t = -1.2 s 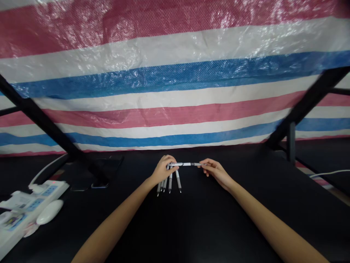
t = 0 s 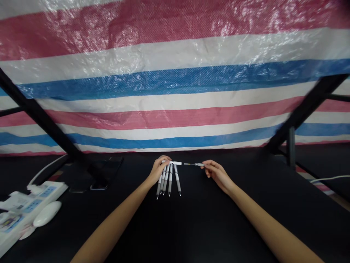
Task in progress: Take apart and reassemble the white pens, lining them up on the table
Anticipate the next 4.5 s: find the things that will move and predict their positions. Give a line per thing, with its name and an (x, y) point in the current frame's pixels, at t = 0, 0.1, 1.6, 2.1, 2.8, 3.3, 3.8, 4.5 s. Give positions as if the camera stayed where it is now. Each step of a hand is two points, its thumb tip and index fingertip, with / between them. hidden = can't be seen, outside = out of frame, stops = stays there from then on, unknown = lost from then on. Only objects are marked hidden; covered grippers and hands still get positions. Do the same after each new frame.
white pen with gray grip: (180, 164) (180, 163) (185, 169) (187, 171) (187, 174) stops
left hand: (169, 161)/(169, 165) (169, 161)/(169, 164) (178, 170)/(177, 169) (179, 174)/(177, 173) (180, 175)/(179, 175) (181, 176)/(181, 175) (181, 177)/(181, 175) (181, 174)/(180, 172)
right hand: (205, 165)/(203, 164) (204, 165)/(203, 164) (199, 173)/(195, 168) (200, 171)/(196, 167) (195, 177)/(192, 175) (194, 176)/(191, 175) (193, 176)/(191, 178) (194, 173)/(193, 170)

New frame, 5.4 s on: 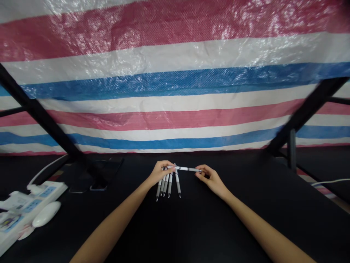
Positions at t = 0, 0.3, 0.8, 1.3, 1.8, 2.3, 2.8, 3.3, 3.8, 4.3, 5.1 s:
white pen with gray grip: (184, 169) (184, 170) (184, 169) (184, 169) (183, 169) (183, 169) (184, 171) (184, 171) (184, 171) (183, 171) (173, 170)
left hand: (176, 168)/(176, 167) (176, 169)/(176, 168) (176, 168)/(176, 167) (176, 167)/(176, 167) (176, 168)/(176, 168) (176, 168)/(176, 168) (177, 169)/(177, 168) (177, 170)/(178, 168) (177, 167)/(177, 168) (176, 167)/(177, 169) (164, 155)/(164, 151)
right hand: (196, 173)/(195, 169) (197, 170)/(197, 178) (196, 172)/(196, 174) (197, 171)/(196, 173) (196, 171)/(196, 175) (196, 172)/(195, 176) (196, 171)/(197, 180) (198, 169)/(199, 180) (195, 173)/(196, 179) (194, 174)/(194, 178) (195, 173)/(194, 177)

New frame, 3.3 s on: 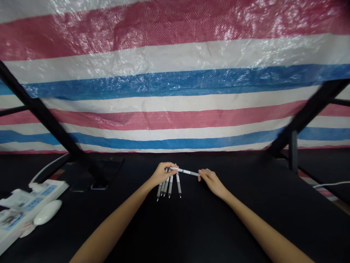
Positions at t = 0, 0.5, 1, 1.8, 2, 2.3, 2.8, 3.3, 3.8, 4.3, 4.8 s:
white pen with gray grip: (185, 171) (184, 171) (184, 172) (174, 170) (172, 172) (172, 174) (167, 173) (166, 175) (166, 175) (167, 176) (172, 177)
left hand: (178, 170)/(179, 169) (177, 168)/(178, 169) (177, 167)/(178, 169) (165, 156)/(165, 151) (165, 156)/(166, 152) (166, 157)/(167, 154) (166, 156)/(166, 151) (167, 157)/(168, 154) (167, 157)/(167, 154) (167, 157)/(167, 156) (171, 160)/(171, 155)
right hand: (198, 170)/(200, 181) (196, 173)/(197, 180) (195, 175)/(194, 179) (196, 174)/(195, 177) (200, 168)/(199, 177) (203, 165)/(201, 174) (205, 163)/(201, 173) stops

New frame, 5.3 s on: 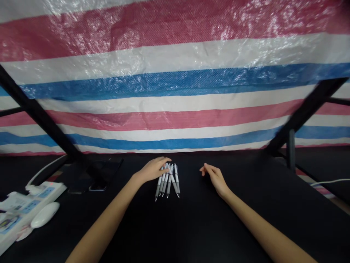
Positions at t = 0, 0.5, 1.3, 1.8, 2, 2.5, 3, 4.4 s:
white pen with gray grip: (173, 181) (180, 182) (200, 180) (202, 180) (202, 180) (202, 180) (204, 179) (207, 177)
white pen with gray grip: (159, 185) (167, 187) (189, 185) (191, 185) (191, 185) (191, 185) (194, 185) (196, 181)
white pen with gray grip: (162, 181) (170, 183) (192, 181) (193, 180) (193, 180) (193, 180) (195, 180) (198, 177)
white pen with gray grip: (166, 181) (173, 182) (194, 180) (196, 180) (196, 180) (196, 180) (199, 180) (201, 177)
white pen with gray grip: (170, 182) (176, 182) (197, 180) (199, 180) (199, 180) (199, 180) (201, 180) (203, 177)
white pen with gray grip: (177, 180) (183, 182) (203, 180) (205, 179) (205, 179) (205, 179) (207, 178) (210, 177)
left hand: (167, 170)/(172, 161) (166, 185)/(176, 175) (187, 185)/(192, 178) (180, 175)/(182, 172) (169, 166)/(170, 165) (170, 168)/(171, 168) (195, 204)/(196, 194) (171, 169)/(171, 164)
right hand: (204, 163)/(200, 172) (204, 163)/(201, 172) (199, 169)/(199, 173) (203, 167)/(202, 170) (205, 165)/(205, 169) (205, 164)/(206, 169) (204, 165)/(204, 169) (206, 163)/(207, 169)

